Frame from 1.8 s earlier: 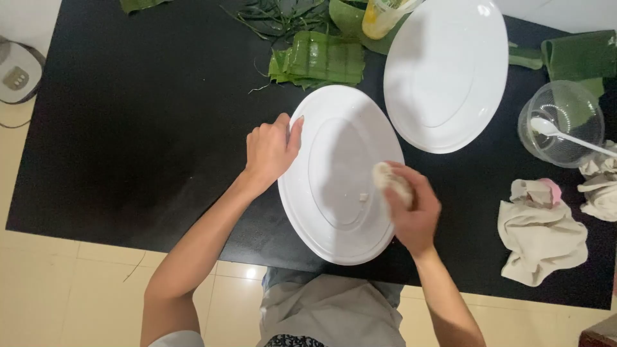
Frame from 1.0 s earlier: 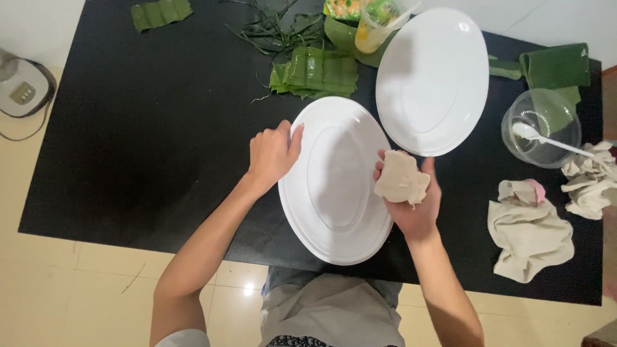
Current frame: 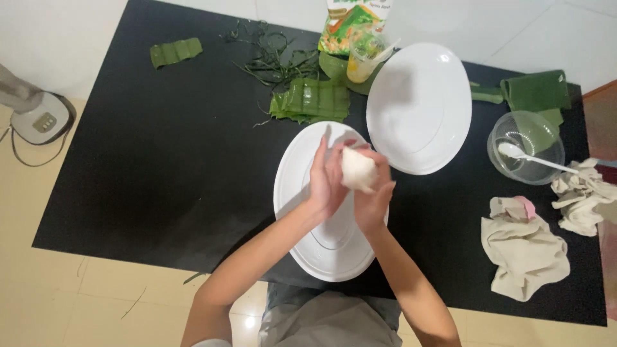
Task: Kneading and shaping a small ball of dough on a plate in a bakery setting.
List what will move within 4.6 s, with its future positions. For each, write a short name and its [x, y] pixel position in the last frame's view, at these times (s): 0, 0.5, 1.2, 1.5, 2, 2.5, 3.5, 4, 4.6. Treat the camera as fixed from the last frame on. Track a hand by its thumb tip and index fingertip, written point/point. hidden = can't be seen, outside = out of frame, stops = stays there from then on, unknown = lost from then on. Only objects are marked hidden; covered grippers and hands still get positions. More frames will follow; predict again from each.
white dough ball: [358, 170] [340, 185] [349, 168] [363, 175] [387, 185] [352, 178] [395, 161] [324, 197] hidden
left hand: [321, 137]/[357, 138] [344, 148]/[354, 177] [303, 138]/[350, 154] [294, 142]/[353, 149] [288, 135]/[355, 141] [338, 162]/[367, 159] [339, 151]/[343, 157] [289, 125]/[320, 133] [291, 126]/[322, 137]
right hand: [368, 174]/[366, 172] [367, 214]/[376, 137] [337, 165]/[338, 151] [354, 155]/[350, 159] [404, 154]/[392, 175] [369, 161]/[352, 171] [449, 149]/[398, 152] [317, 201]/[323, 200] [328, 205]/[327, 204]

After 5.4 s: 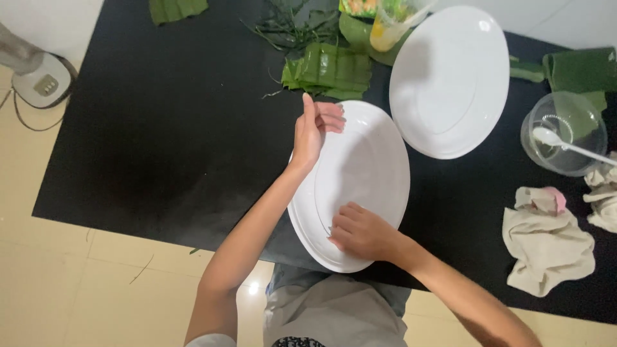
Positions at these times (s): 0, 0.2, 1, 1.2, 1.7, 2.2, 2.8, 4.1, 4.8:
white dough ball: hidden [349, 219] [354, 134] [364, 135] [386, 139] [409, 143] [363, 148] [375, 139] [394, 184]
white oval plate: [349, 186] [347, 192] [348, 187] [347, 186] [341, 187] [348, 192] [361, 204] stops
left hand: [304, 98]/[342, 112] [306, 99]/[343, 114] [297, 101]/[338, 108] [293, 104]/[328, 100] [291, 101]/[328, 99] [297, 96]/[339, 103] [339, 102]/[381, 114] [356, 124]/[384, 106] [358, 117]/[388, 112]
right hand: [332, 247]/[335, 236] [348, 205]/[345, 210] [351, 118]/[351, 126] [325, 135]/[332, 143] [351, 161]/[359, 163] [424, 112]/[415, 132] [432, 122]/[387, 116] [446, 139]/[382, 123] [416, 138]/[406, 172]

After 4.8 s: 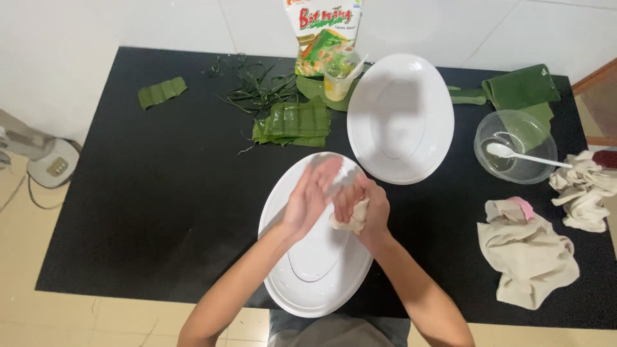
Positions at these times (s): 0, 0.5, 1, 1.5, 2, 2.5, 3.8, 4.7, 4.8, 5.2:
white dough ball: [351, 216] [332, 203] [319, 201] [345, 198] [342, 221] [356, 221] [278, 160] [279, 184] stops
white oval plate: [317, 234] [317, 234] [317, 234] [317, 234] [317, 234] [317, 234] [312, 220] [313, 206] stops
left hand: [304, 163]/[333, 155] [316, 171]/[342, 171] [316, 167]/[324, 192] [313, 191]/[331, 187] [272, 188]/[296, 151] [315, 166]/[336, 172] [260, 148]/[275, 137] [282, 155]/[290, 167] stops
right hand: [363, 172]/[359, 204] [356, 187]/[366, 154] [392, 179]/[382, 152] [379, 178]/[329, 161] [341, 180]/[326, 202] [378, 174]/[361, 205] [315, 228]/[307, 199] [303, 243]/[293, 208] [305, 246]/[291, 218] [315, 258]/[297, 248]

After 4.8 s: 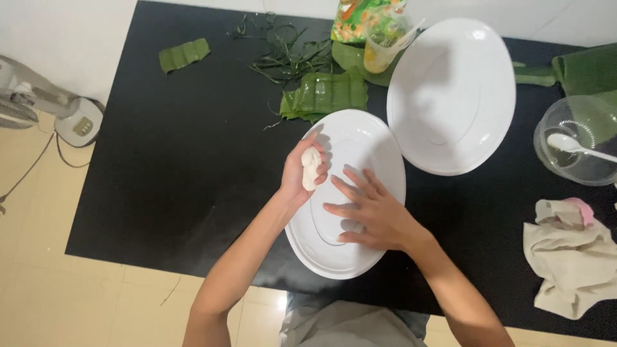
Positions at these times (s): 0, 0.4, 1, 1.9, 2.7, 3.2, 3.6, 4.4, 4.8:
white dough ball: [310, 168] [310, 167] [322, 165] [321, 184] [337, 180] [376, 208] [396, 209] [349, 198] [339, 184]
left hand: [315, 133]/[323, 149] [312, 133]/[322, 149] [293, 131]/[334, 143] [336, 151]/[339, 161] [291, 138]/[349, 149] [318, 169]/[389, 179] [341, 175]/[385, 183] [334, 155]/[373, 169] [345, 158]/[346, 160]
right hand: [337, 238]/[323, 206] [347, 252]/[329, 239] [389, 212]/[350, 231] [306, 235]/[317, 177] [320, 224]/[348, 164] [390, 192]/[361, 190] [408, 168]/[403, 207] [373, 182]/[372, 146] [387, 164]/[383, 187]

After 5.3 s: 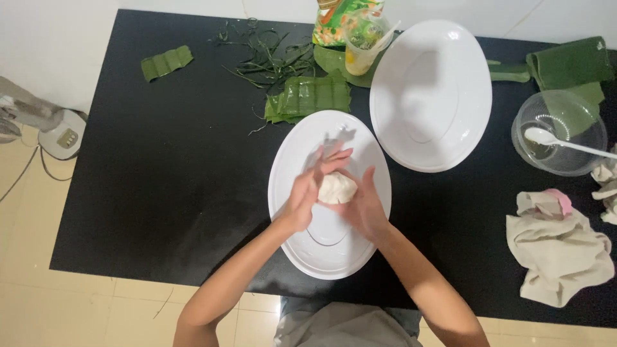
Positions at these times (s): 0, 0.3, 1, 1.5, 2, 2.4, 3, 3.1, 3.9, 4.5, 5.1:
white dough ball: [336, 188] [342, 189] [355, 192] [362, 193] [365, 208] [402, 179] [370, 197] [368, 201] [326, 182] [313, 178] [362, 189]
left hand: [322, 175]/[346, 154] [351, 244]/[363, 177] [365, 260]/[390, 223] [358, 238]/[366, 186] [363, 243]/[372, 199] [360, 252]/[379, 201] [333, 226]/[341, 166] [332, 223]/[342, 165] [310, 146]/[352, 157] [316, 147]/[325, 169] [364, 236]/[368, 165]
right hand: [372, 166]/[328, 165] [365, 157]/[326, 156] [374, 169]/[338, 166] [372, 171]/[355, 184] [368, 198]/[357, 198] [434, 153]/[405, 172] [356, 181]/[366, 194] [353, 182]/[364, 196] [416, 179]/[358, 161] [432, 162]/[380, 149] [388, 162]/[343, 163]

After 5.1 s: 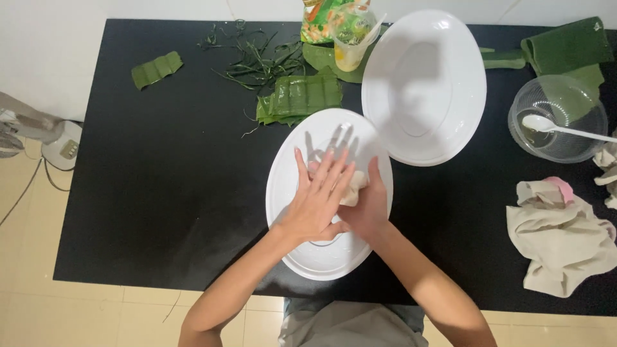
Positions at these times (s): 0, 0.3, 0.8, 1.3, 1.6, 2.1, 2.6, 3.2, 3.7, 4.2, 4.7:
white dough ball: [353, 188] [361, 199] [335, 188] [317, 209] [313, 216] [335, 203] [353, 203] [310, 199] [317, 206] [341, 222] [344, 219]
left hand: [354, 235]/[356, 164] [298, 213]/[321, 151] [317, 160]/[345, 158] [320, 156]/[328, 193] [311, 165]/[314, 210] [298, 238]/[320, 184] [291, 167]/[309, 150] [305, 155]/[322, 179] [277, 193]/[335, 198] [286, 193]/[317, 157] [337, 181]/[364, 189]
right hand: [379, 159]/[334, 162] [364, 166]/[359, 189] [392, 198]/[335, 176] [380, 212]/[355, 145] [385, 183]/[340, 152] [347, 171]/[312, 179] [341, 186]/[344, 205] [353, 223]/[352, 152] [366, 177]/[328, 170] [349, 168]/[338, 199] [385, 195]/[346, 193]

